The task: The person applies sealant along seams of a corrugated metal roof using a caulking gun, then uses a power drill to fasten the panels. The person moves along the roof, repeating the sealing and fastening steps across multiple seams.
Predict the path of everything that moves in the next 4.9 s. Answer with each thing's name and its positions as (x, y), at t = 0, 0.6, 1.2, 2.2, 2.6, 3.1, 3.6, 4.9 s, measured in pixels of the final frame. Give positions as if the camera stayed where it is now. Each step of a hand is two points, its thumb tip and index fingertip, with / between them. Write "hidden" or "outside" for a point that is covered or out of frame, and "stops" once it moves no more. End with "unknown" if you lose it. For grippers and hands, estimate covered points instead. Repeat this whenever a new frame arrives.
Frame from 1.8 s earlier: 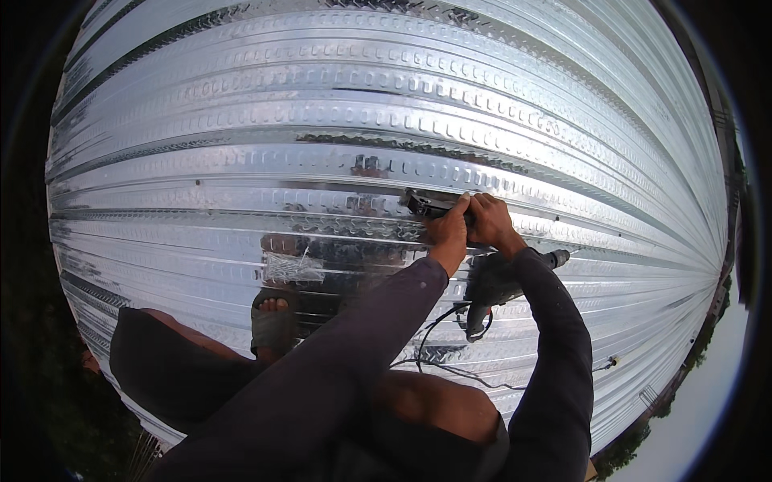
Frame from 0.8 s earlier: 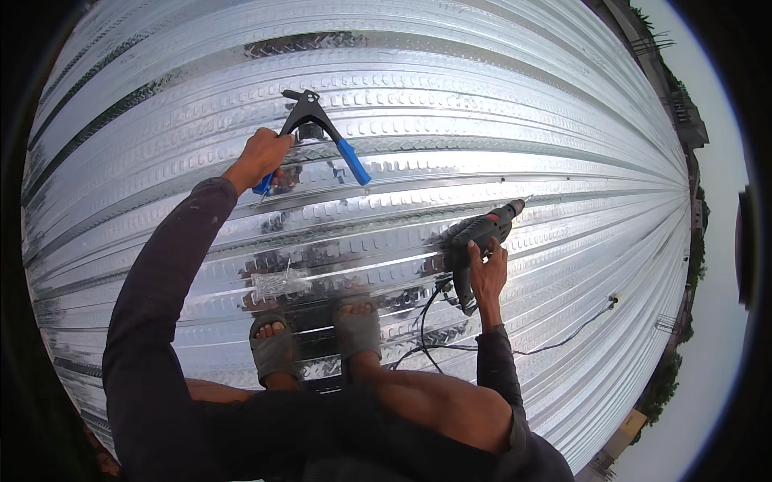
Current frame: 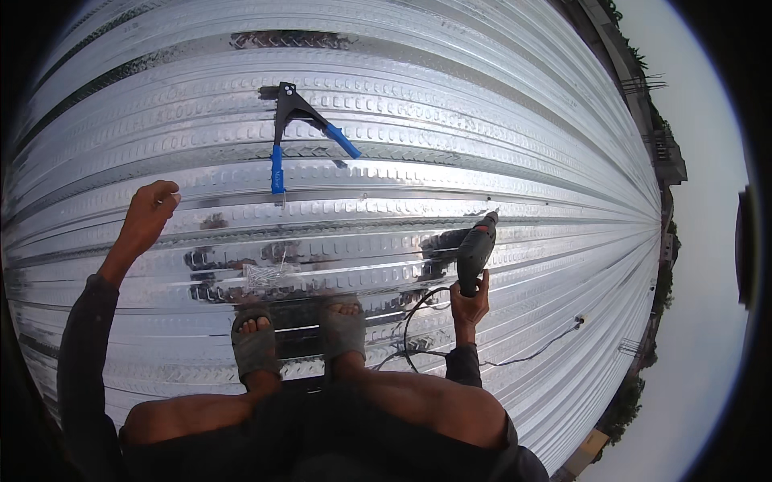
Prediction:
black corded power drill: (475, 253) (443, 254) (172, 237) (150, 220) (477, 224) (555, 249) (543, 237) (546, 242)
left hand: (174, 199)/(174, 194) (298, 206)/(319, 219) (192, 199)/(202, 193) (174, 210)/(194, 191) (278, 234)/(302, 231) (264, 212)/(265, 213) (278, 207)/(271, 209) (286, 244)/(279, 252)
right hand: (459, 284)/(488, 268) (485, 320)/(487, 286) (287, 242)/(281, 168) (209, 232)/(209, 175) (525, 289)/(556, 230) (556, 277)/(567, 261) (544, 262)/(552, 247) (539, 267)/(538, 261)

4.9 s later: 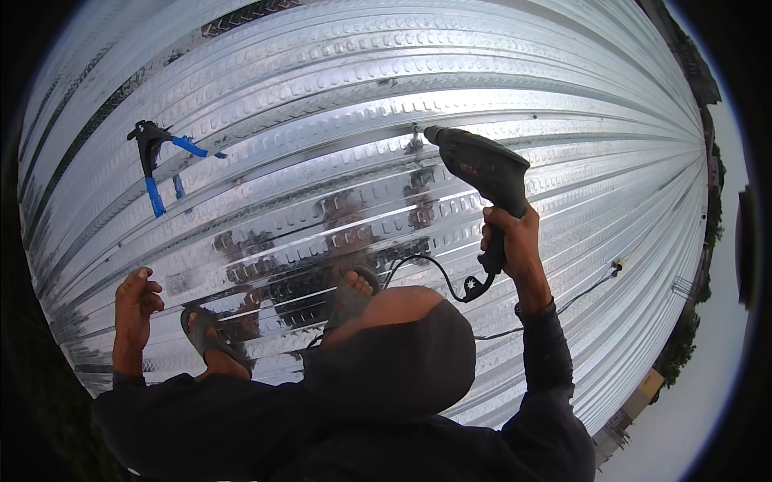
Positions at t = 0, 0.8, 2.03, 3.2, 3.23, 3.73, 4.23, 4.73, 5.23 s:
hand rivet gun with blue handles: (154, 147) (154, 147) (154, 147) (154, 147) (154, 147) (154, 147) (156, 147) (361, 124) (437, 219)
black corded power drill: (485, 169) (518, 207) (488, 234) (493, 250) (495, 248) (481, 236) (491, 234) stops
left hand: (140, 270)/(150, 272) (271, 153)/(277, 157) (381, 108)/(385, 108) (173, 312)/(170, 311) (174, 305)/(171, 304) (179, 255)/(178, 255) (143, 186)/(145, 191) (280, 134)/(282, 138) (402, 142)/(408, 151)
right hand: (486, 211)/(490, 200) (528, 254)/(521, 231) (478, 279)/(472, 261) (478, 267)/(465, 278) (478, 267)/(466, 278) (469, 235)/(481, 247) (225, 166)/(236, 154) (344, 138)/(371, 123) (444, 229)/(459, 219)

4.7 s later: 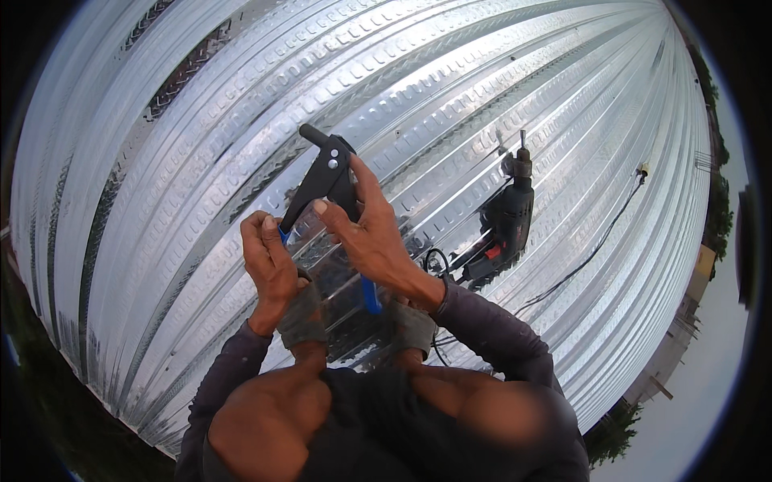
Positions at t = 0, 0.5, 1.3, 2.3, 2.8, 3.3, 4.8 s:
hand rivet gun with blue handles: (328, 187) (451, 234) (412, 213) (414, 170) (399, 161) (386, 157) (388, 166)
left hand: (257, 221)/(261, 219) (382, 160)/(392, 164) (384, 151)/(389, 152) (401, 143)/(410, 140) (381, 174)/(387, 187) (373, 180)/(372, 202) (354, 210)/(357, 217)
right hand: (319, 211)/(339, 166) (463, 240)/(473, 212) (427, 217)/(440, 196) (422, 162)/(440, 148) (400, 154)/(426, 144) (371, 179)/(379, 177) (361, 187)/(374, 199)

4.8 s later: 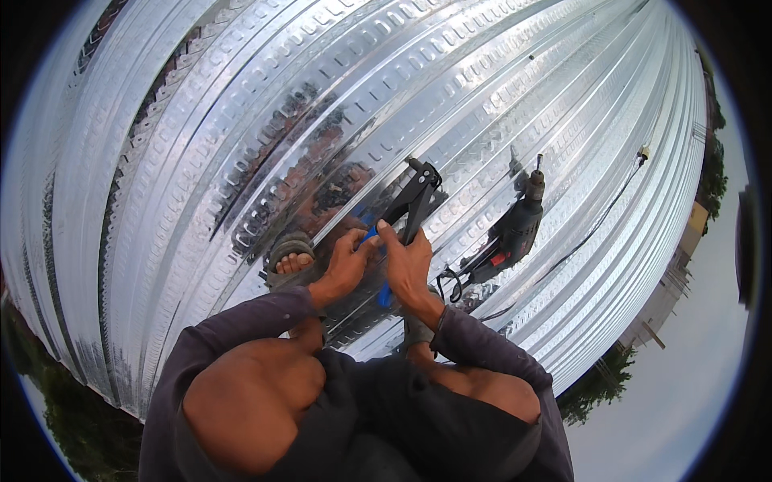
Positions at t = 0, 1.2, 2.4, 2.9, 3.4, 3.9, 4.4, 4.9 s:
hand rivet gun with blue handles: (410, 205) (408, 203) (408, 201) (401, 202) (433, 211) (427, 254) (449, 184) (228, 173)
black corded power drill: (516, 231) (516, 231) (516, 231) (516, 231) (516, 231) (516, 231) (516, 231) (504, 221)
left hand: (373, 237)/(375, 239) (366, 228)/(371, 248) (372, 237)/(378, 253) (375, 282)/(375, 247) (396, 271)/(391, 256) (401, 209)/(424, 217) (411, 171)/(422, 183) (223, 174)/(209, 170)
right hand: (382, 224)/(394, 230) (387, 222)/(395, 231) (383, 217)/(392, 223) (362, 216)/(377, 217) (412, 227)/(413, 231) (444, 314)/(451, 283) (485, 259)/(474, 222) (488, 252)/(485, 255)

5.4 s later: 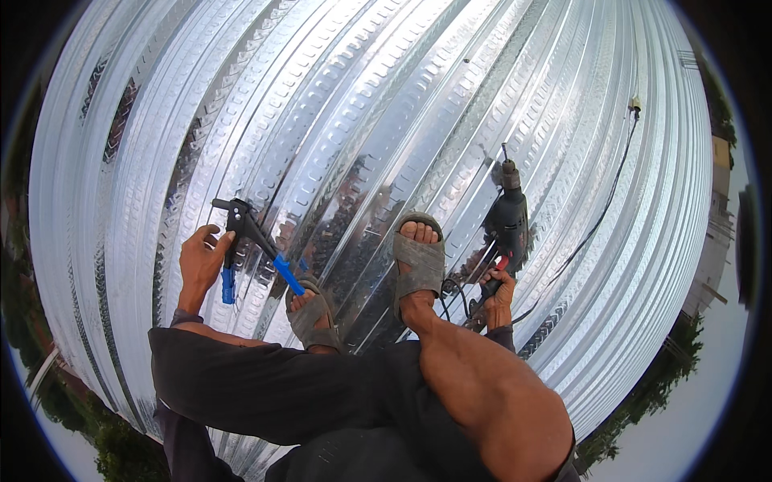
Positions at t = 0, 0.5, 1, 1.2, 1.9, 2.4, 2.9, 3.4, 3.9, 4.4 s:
black corded power drill: (509, 227) (563, 182) (561, 87) (556, 83) (552, 62) (544, 58) (556, 66) (588, 107) (564, 127) (555, 139)
left hand: (231, 235)/(218, 232) (233, 211)/(226, 205) (234, 212)/(230, 207) (232, 210)/(229, 207) (246, 182)/(243, 178) (245, 180)/(245, 176) (233, 187)/(232, 184) (225, 189)/(225, 187) (208, 207)/(208, 207) (222, 386)/(220, 385)
right hand: (497, 271)/(497, 267) (577, 223)/(564, 224) (584, 116)/(582, 124) (578, 110)/(577, 119) (566, 93)/(560, 82) (556, 92)/(552, 84) (572, 98)/(568, 92) (608, 148)/(595, 130) (572, 165)/(561, 144) (511, 102)/(503, 103)

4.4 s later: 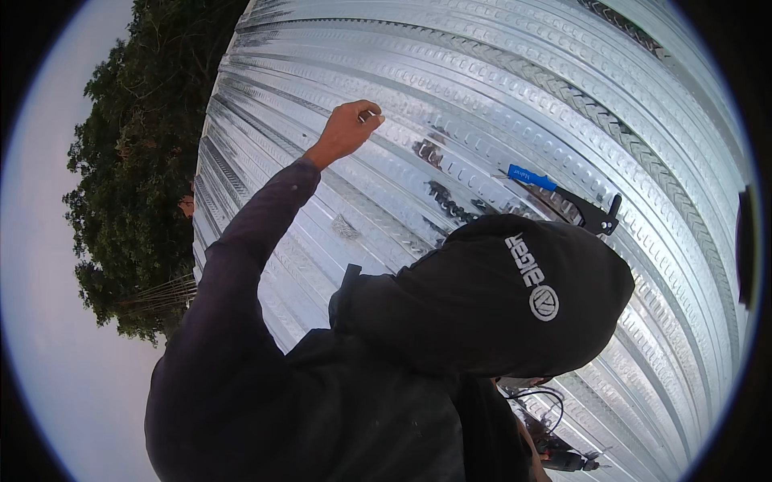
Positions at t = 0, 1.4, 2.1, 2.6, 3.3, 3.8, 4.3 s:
small clear plastic bag of rivets: (345, 227) (518, 201) (650, 312) (650, 304) (645, 227) stops
left hand: (384, 123)/(380, 116) (511, 183)/(515, 180) (652, 294)/(649, 293) (663, 307)/(662, 298) (643, 195)/(652, 177) (586, 194)/(589, 176) (546, 183)/(552, 169)
right hand: (594, 428)/(594, 418) (525, 236)/(529, 223) (640, 320)/(646, 322) (626, 409)/(630, 408) (629, 404)/(632, 401) (627, 407)/(635, 414) (557, 245)/(578, 243)

